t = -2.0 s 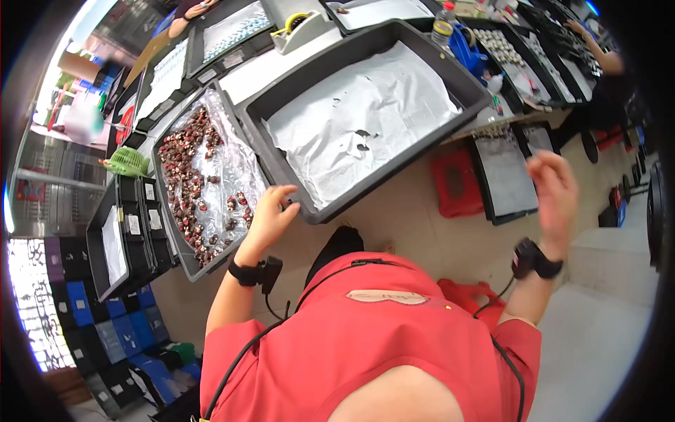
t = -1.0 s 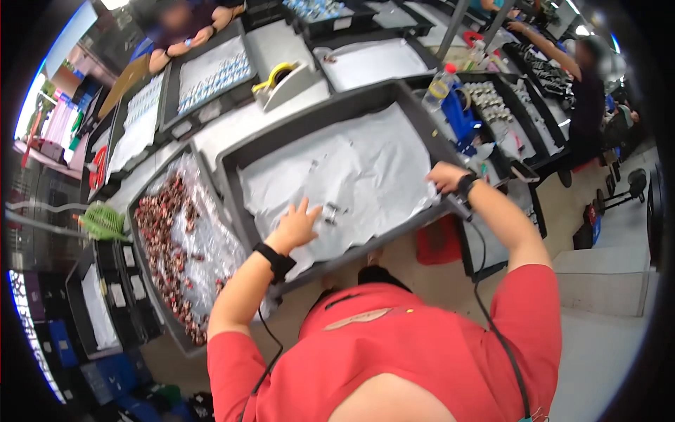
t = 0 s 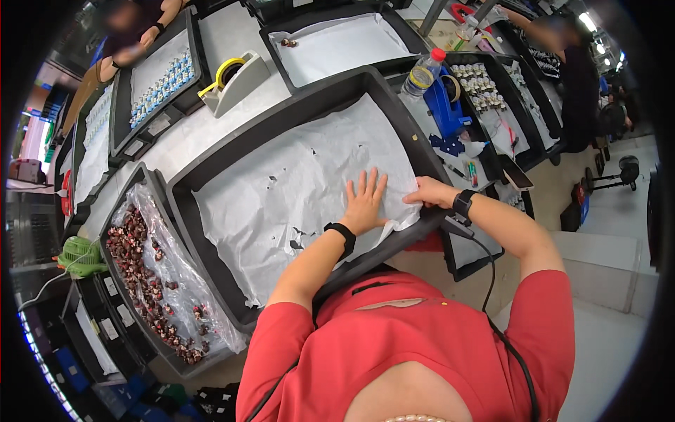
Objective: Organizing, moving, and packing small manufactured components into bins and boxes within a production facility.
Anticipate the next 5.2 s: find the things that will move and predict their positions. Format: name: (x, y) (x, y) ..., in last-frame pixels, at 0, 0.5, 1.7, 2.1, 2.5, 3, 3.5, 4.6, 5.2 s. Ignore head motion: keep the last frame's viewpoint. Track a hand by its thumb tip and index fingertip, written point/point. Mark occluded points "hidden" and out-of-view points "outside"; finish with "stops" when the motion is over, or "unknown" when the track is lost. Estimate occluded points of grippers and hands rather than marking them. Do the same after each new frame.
handful of brown and red figurines: hidden hidden hidden hidden hidden hidden hidden (127, 245) (132, 228)
left hand: (389, 222)/(386, 176) (396, 222)/(391, 176) (269, 182)/(246, 169) (280, 237)/(253, 201) (291, 257)/(278, 225) (280, 291)/(279, 284) (281, 265)/(282, 249) (145, 273)/(141, 268) (138, 227)/(128, 223)
right hand: (406, 200)/(406, 196) (427, 190)/(425, 183) (349, 142)/(351, 111) (350, 146)/(353, 117) (345, 179)/(329, 148) (397, 206)/(393, 202) (360, 204)/(357, 198) (155, 259)/(159, 247) (139, 219)/(148, 197)

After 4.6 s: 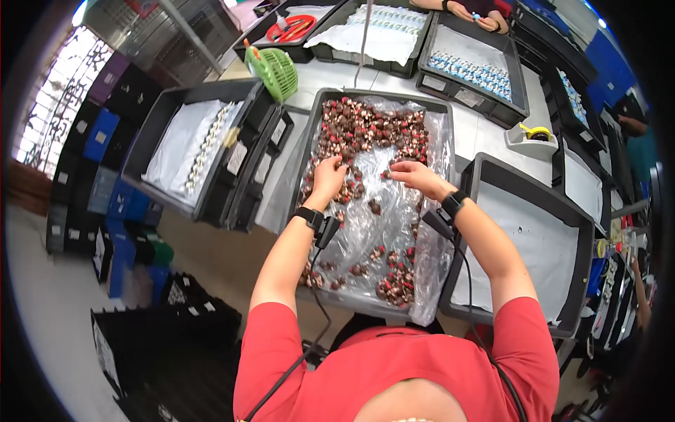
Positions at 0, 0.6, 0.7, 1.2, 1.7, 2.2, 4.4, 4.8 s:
handful of brown and red figurines: (371, 132) (377, 126) (371, 137) (367, 196) (362, 204) (363, 218) (360, 228) (360, 228)
left hand: (343, 166)/(338, 157) (373, 130)/(360, 114) (373, 130)/(363, 123) (364, 213)/(367, 192) (358, 215)/(344, 188) (361, 230)/(350, 203) unknown
right hand: (396, 175)/(395, 169) (387, 128)/(403, 123) (376, 135)/(388, 129) (373, 207)/(378, 183) (373, 217)/(385, 188) (369, 241)/(374, 201) (419, 291)/(415, 281) (419, 289)/(416, 281)

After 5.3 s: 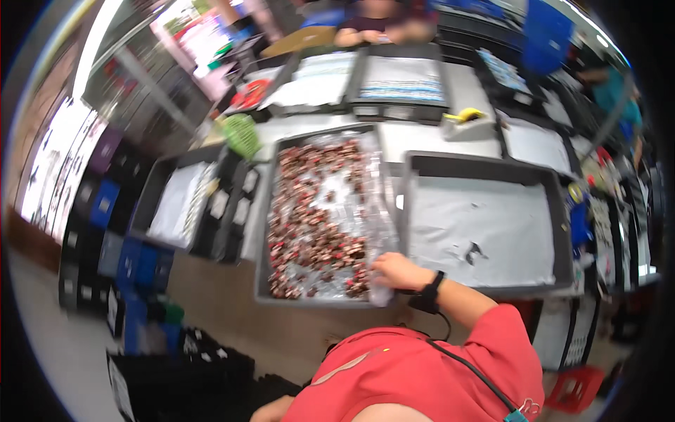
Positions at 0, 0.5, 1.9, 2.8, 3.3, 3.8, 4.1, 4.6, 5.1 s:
left hand: (301, 404)/(307, 396) (243, 384)/(237, 372) (130, 290)/(129, 284) (150, 269)/(150, 269) (152, 174)/(154, 172) (171, 187)/(172, 186) (183, 153)/(183, 155) (215, 111)/(217, 112) (220, 107)/(220, 110)
right hand: (376, 280)/(372, 269) (256, 303)/(249, 293) (77, 257)/(80, 262) (148, 186)/(152, 186) (182, 198)/(188, 200) (194, 155)/(198, 156) (205, 136)/(210, 137) (229, 92)/(233, 92) (281, 59)/(286, 60)

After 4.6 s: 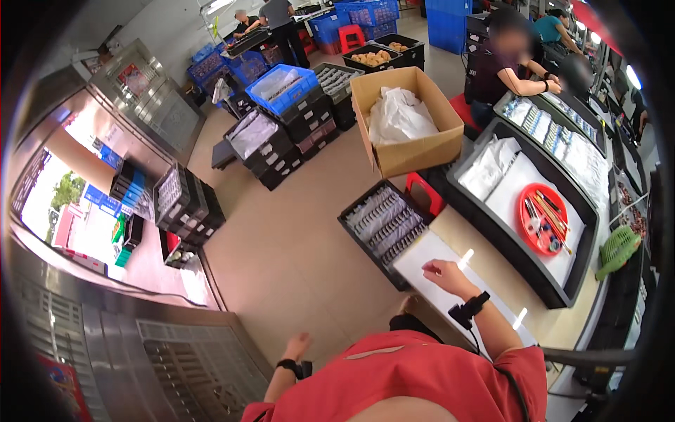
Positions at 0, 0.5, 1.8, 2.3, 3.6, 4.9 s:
crumpled white tissue paper: (401, 116) (401, 116) (416, 123) (412, 127) (392, 113) (388, 104)
stack of flat white paper sheets: hidden hidden hidden hidden (423, 151) (414, 129)
left hand: (310, 339)/(307, 335) (296, 325)/(292, 328) (265, 344)/(261, 347) (231, 273)/(232, 275) (246, 199)/(247, 202) (291, 136)/(293, 139)
right hand: (427, 274)/(426, 268) (409, 144)/(411, 143) (422, 155)/(428, 151) (427, 155)/(437, 154) (387, 141)/(392, 143) (404, 142)/(420, 141)

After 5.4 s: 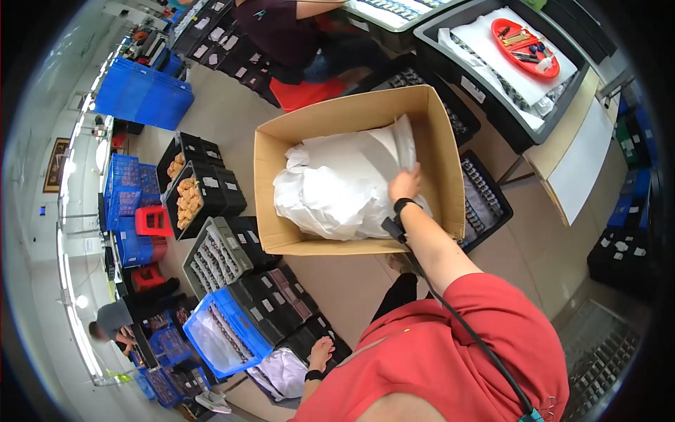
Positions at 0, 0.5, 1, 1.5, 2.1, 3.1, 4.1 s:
crumpled white tissue paper: (329, 198) (329, 198) (330, 199) (373, 171) (364, 192) (373, 243) hidden
stack of flat white paper sheets: (369, 164) (373, 164) (323, 165) (323, 165) (323, 165) hidden hidden
left hand: (331, 341)/(331, 338) (332, 337)/(333, 334) (335, 328)/(334, 325) (329, 312)/(327, 307) (355, 242)/(355, 228) (425, 406)/(421, 399) outside
right hand: (399, 178)/(405, 170) (401, 166)/(417, 153) (374, 196)/(373, 183) (420, 147)/(412, 151) (418, 164)/(404, 171) (326, 285)/(318, 271) (287, 349)/(289, 349)

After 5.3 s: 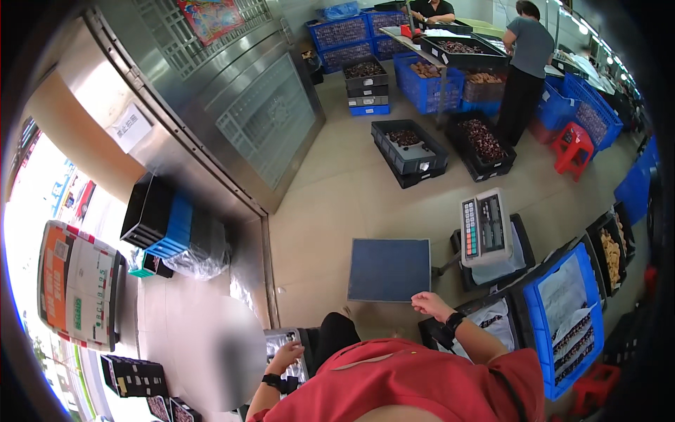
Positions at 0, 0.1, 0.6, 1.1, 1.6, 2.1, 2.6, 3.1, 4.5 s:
left hand: (304, 348)/(301, 343) (299, 342)/(297, 339) (255, 269)/(255, 271) (269, 165)/(271, 162) (274, 153)/(278, 158) (299, 99)/(300, 100) (315, 95)/(316, 96) (340, 86)/(339, 88) (342, 84)/(342, 86)
right hand: (416, 302)/(414, 302) (413, 293)/(412, 294) (358, 206)/(360, 211) (386, 186)/(388, 190) (385, 119)/(386, 124) (393, 78)/(395, 81) (415, 38)/(417, 41) (449, 50)/(454, 53) (442, 54)/(445, 52)

